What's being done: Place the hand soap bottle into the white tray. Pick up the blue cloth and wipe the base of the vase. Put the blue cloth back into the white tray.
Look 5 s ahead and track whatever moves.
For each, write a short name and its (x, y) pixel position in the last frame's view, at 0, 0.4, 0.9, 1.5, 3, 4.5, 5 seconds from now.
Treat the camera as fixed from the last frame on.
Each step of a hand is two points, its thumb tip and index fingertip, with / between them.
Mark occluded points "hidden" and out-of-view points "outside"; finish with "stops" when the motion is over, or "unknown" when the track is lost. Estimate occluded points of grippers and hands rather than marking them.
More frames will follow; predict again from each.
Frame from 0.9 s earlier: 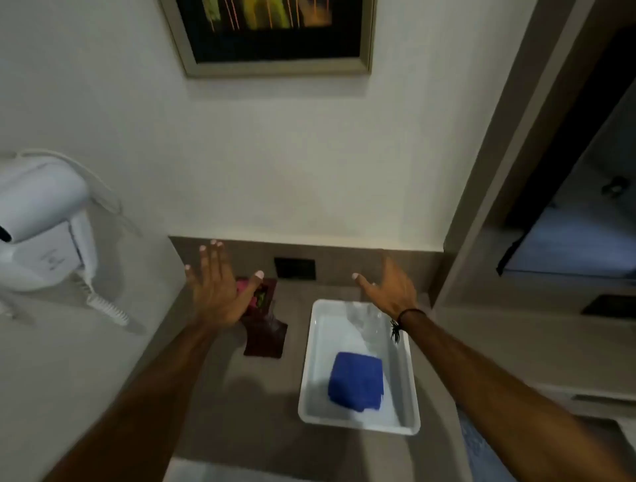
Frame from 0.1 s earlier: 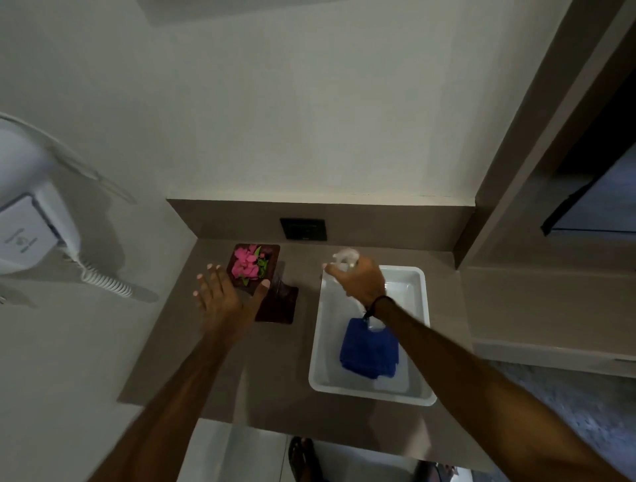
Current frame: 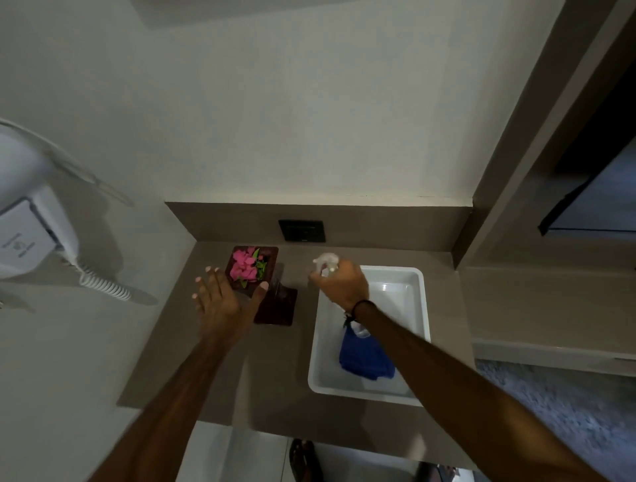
clear soap spray bottle: (335, 276) (330, 272) (380, 278) (388, 281) stops
blue cloth: (366, 354) (366, 354) (366, 354) (362, 351) (285, 285) (328, 297) (368, 350)
left hand: (264, 287)/(216, 270) (265, 286)/(216, 270) (264, 287)/(216, 270) (264, 286)/(215, 272) (264, 286)/(216, 270) (302, 285)/(281, 256) (343, 350)/(345, 332)
right hand: (311, 271)/(323, 273) (301, 264)/(326, 257) (362, 274)/(375, 258) (360, 351)/(383, 333) (293, 298)/(291, 286) (339, 298)/(334, 292) (382, 350)/(387, 334)

